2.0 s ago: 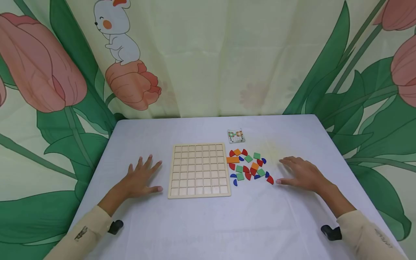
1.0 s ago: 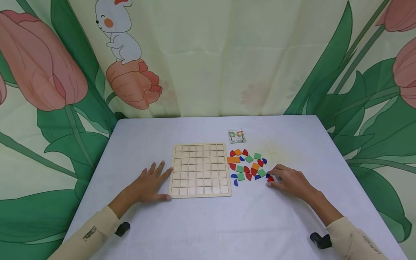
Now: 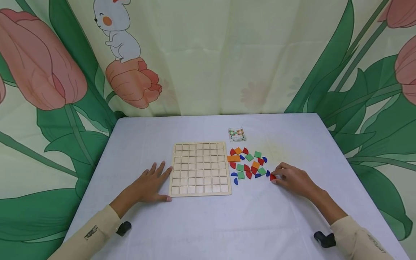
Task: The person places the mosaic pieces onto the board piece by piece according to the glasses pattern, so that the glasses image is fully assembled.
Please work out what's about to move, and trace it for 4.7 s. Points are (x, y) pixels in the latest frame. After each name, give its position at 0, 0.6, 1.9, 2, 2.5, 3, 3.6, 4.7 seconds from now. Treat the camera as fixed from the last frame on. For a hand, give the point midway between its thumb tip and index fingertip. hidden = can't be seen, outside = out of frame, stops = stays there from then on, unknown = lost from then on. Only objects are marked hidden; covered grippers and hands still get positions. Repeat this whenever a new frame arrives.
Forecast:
red quarter-circle mosaic piece: (273, 177) (273, 177) (252, 163) (250, 162) (241, 156) (234, 153) (227, 151) (220, 150)
right hand: (275, 181) (273, 180) (251, 165) (249, 164) (241, 157) (234, 154) (227, 153) (221, 152)

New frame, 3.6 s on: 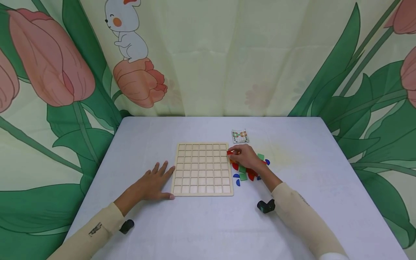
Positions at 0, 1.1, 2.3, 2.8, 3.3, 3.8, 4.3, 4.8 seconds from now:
right hand: (230, 154) (224, 153) (224, 153) (226, 153) (241, 146) (248, 150) (243, 151) (243, 152)

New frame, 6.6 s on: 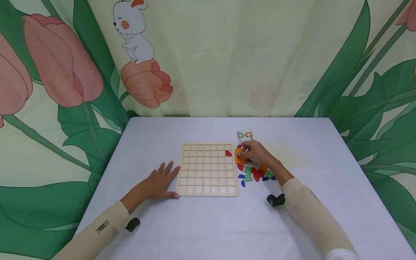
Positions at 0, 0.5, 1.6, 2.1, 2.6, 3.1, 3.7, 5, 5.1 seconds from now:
orange square mosaic piece: (239, 151) (235, 151) (226, 151) (223, 152) stops
right hand: (239, 152) (236, 152) (228, 152) (225, 153) (223, 154) (223, 154) (231, 148) (241, 152) (241, 152)

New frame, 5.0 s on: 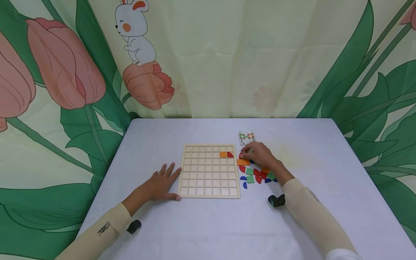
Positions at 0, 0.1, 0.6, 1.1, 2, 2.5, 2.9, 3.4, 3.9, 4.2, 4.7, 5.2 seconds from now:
red quarter-circle mosaic piece: (241, 155) (241, 155) (241, 156) (240, 154) (235, 152) (230, 151) (224, 152) (219, 153) stops
right hand: (243, 154) (243, 154) (242, 155) (241, 156) (235, 153) (232, 151) (226, 152) (220, 155) stops

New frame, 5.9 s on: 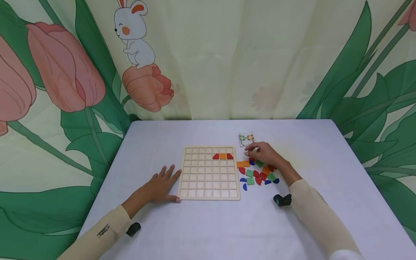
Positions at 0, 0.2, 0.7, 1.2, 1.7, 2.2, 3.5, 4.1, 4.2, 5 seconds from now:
orange square mosaic piece: (246, 164) (246, 164) (246, 164) (246, 164) (246, 163) (246, 161) (228, 161) (223, 163) (222, 163) (217, 161)
right hand: (247, 153) (250, 158) (248, 164) (247, 166) (246, 165) (245, 163) (229, 161) (225, 164) (224, 164) (219, 163)

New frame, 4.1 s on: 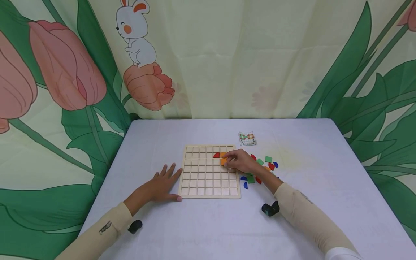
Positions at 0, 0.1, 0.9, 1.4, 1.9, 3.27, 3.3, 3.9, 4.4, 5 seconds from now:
right hand: (226, 163) (225, 162) (220, 162) (218, 163) (218, 163) (229, 158) (230, 158) (247, 169) stops

